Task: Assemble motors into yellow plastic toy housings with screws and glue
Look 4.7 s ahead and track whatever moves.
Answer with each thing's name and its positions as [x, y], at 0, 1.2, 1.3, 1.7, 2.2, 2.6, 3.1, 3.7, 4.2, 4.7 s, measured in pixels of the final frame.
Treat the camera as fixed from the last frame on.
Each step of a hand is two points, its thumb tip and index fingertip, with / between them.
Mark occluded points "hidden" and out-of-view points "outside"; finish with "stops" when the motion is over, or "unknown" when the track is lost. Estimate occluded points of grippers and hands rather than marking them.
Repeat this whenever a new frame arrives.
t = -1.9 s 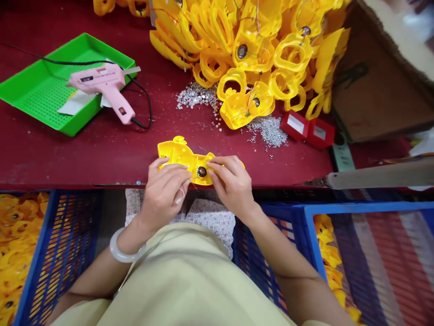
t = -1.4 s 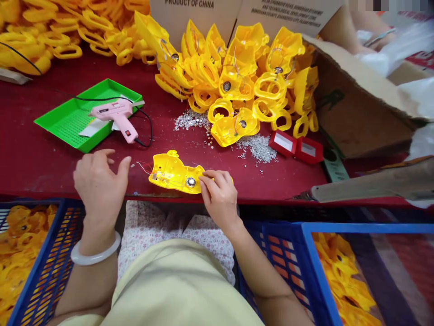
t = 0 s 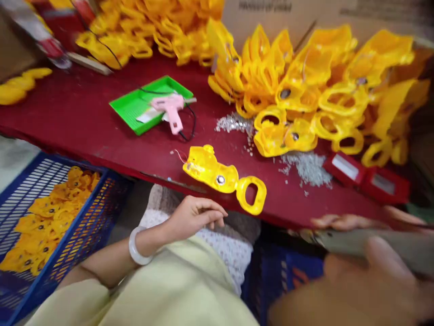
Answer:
yellow plastic toy housing: [218, 177] [218, 177] [218, 177] [218, 177] [221, 176] [222, 176] [223, 176] [234, 174] [229, 173] [229, 173]
gray electric screwdriver: hidden [377, 295] [376, 295] [380, 302] [384, 206] [347, 160] [331, 146] [433, 180] outside outside
left hand: [226, 215]/[226, 220] [225, 216]/[223, 222] [226, 217]/[224, 224] [227, 217]/[226, 224] [220, 188]/[231, 163] [223, 186]/[231, 158] [225, 185]/[230, 160] [231, 182]/[238, 159] [215, 130]/[215, 127] [248, 189]/[248, 194]

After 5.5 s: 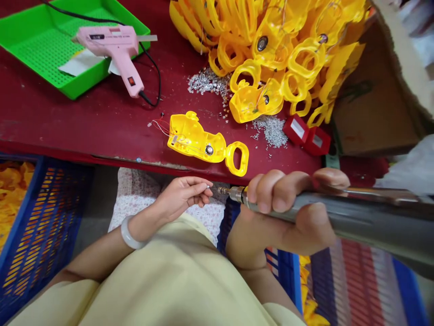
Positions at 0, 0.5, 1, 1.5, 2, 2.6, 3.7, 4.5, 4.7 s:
yellow plastic toy housing: [205, 146] [205, 146] [205, 146] [213, 146] [212, 147] [212, 146] [211, 156] [196, 148] [196, 146]
gray electric screwdriver: [346, 220] [342, 223] [357, 207] [335, 148] [309, 144] [330, 141] outside stops
left hand: [213, 185]/[213, 186] [218, 185]/[216, 186] [211, 179]/[210, 171] [206, 158]/[217, 133] [207, 159]/[219, 138] [205, 159]/[218, 140] [177, 140]/[180, 141] [193, 131]/[197, 129] [192, 132]/[196, 129]
right hand: [307, 197]/[321, 181] [302, 200]/[322, 188] [335, 182]/[354, 166] [274, 133]/[288, 119] [275, 130]/[267, 111] [249, 131]/[243, 122] [278, 178]/[278, 170] [212, 171]/[211, 158] [256, 135]/[253, 131]

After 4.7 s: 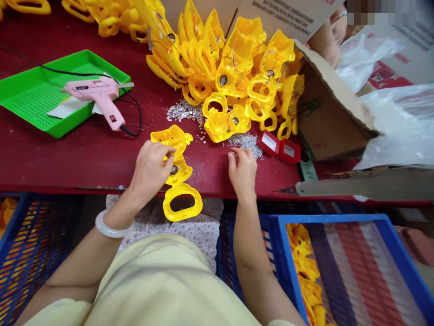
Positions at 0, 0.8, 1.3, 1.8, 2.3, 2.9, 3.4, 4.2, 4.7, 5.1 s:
gray electric screwdriver: [366, 187] [366, 187] [366, 187] [366, 187] [366, 187] [350, 157] [348, 155] [418, 237] [380, 176] [355, 162]
left hand: [171, 158]/[175, 155] [173, 154]/[173, 157] [173, 150]/[173, 154] [174, 151]/[176, 155] [182, 153]/[181, 152] [184, 155]/[183, 153] [182, 156]/[182, 146] [235, 160]/[234, 161] unknown
right hand: [231, 154]/[229, 151] [239, 165]/[233, 163] [182, 156]/[179, 157] [183, 152]/[184, 154] [322, 202]/[316, 193] [295, 150]/[301, 147] [295, 142]/[300, 145] [342, 201]/[353, 200] [317, 158]/[325, 159] [304, 149]/[307, 149]

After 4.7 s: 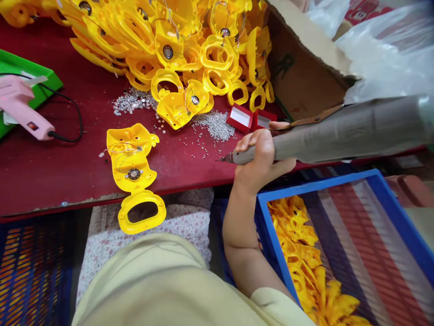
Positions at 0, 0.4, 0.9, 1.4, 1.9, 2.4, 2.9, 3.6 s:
yellow plastic toy housing: [134, 172] [134, 172] [134, 172] [134, 172] [134, 172] [139, 177] [145, 175] [142, 175]
gray electric screwdriver: [329, 138] [299, 126] hidden hidden hidden hidden [187, 188] [159, 85]
right hand: [264, 130]/[273, 128] [247, 121]/[253, 121] unknown

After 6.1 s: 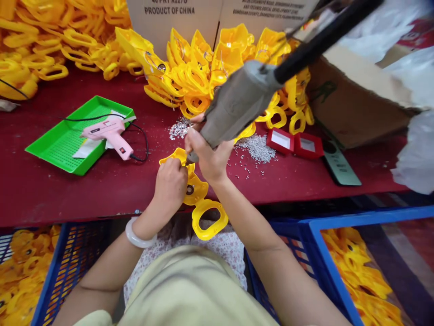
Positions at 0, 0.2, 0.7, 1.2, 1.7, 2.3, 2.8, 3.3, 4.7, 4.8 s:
gray electric screwdriver: hidden [327, 142] [338, 197] [314, 199] stops
left hand: [182, 169]/[183, 177] [178, 169]/[178, 174] [169, 182]/[171, 175] [170, 195]/[166, 187] [199, 224]/[194, 221] [188, 224]/[190, 224] [183, 217]/[176, 208] [171, 208]/[172, 209] [170, 206]/[171, 205] [170, 205]/[171, 205]

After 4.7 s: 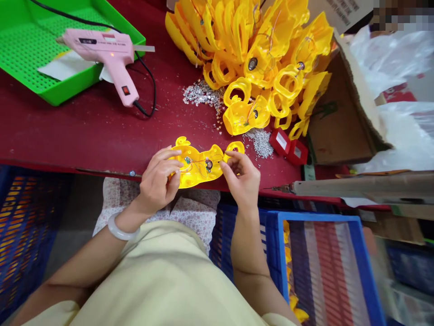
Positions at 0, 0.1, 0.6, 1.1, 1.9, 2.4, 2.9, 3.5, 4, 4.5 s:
left hand: [178, 174]/[182, 173] [179, 173]/[182, 173] [181, 173]/[184, 173] [181, 173]/[186, 173] [182, 174]/[185, 174] [182, 165]/[188, 160] [186, 155]/[181, 157] [190, 180]/[192, 180] [196, 164]/[191, 169] [200, 163]/[194, 168]
right hand: [222, 163]/[224, 156] [221, 163]/[220, 157] [230, 169]/[222, 163] [228, 171]/[219, 163] [221, 175]/[210, 170] [221, 175]/[209, 172] [232, 186]/[230, 178] [216, 178]/[210, 174] [212, 170]/[209, 169] [214, 168]/[210, 169]

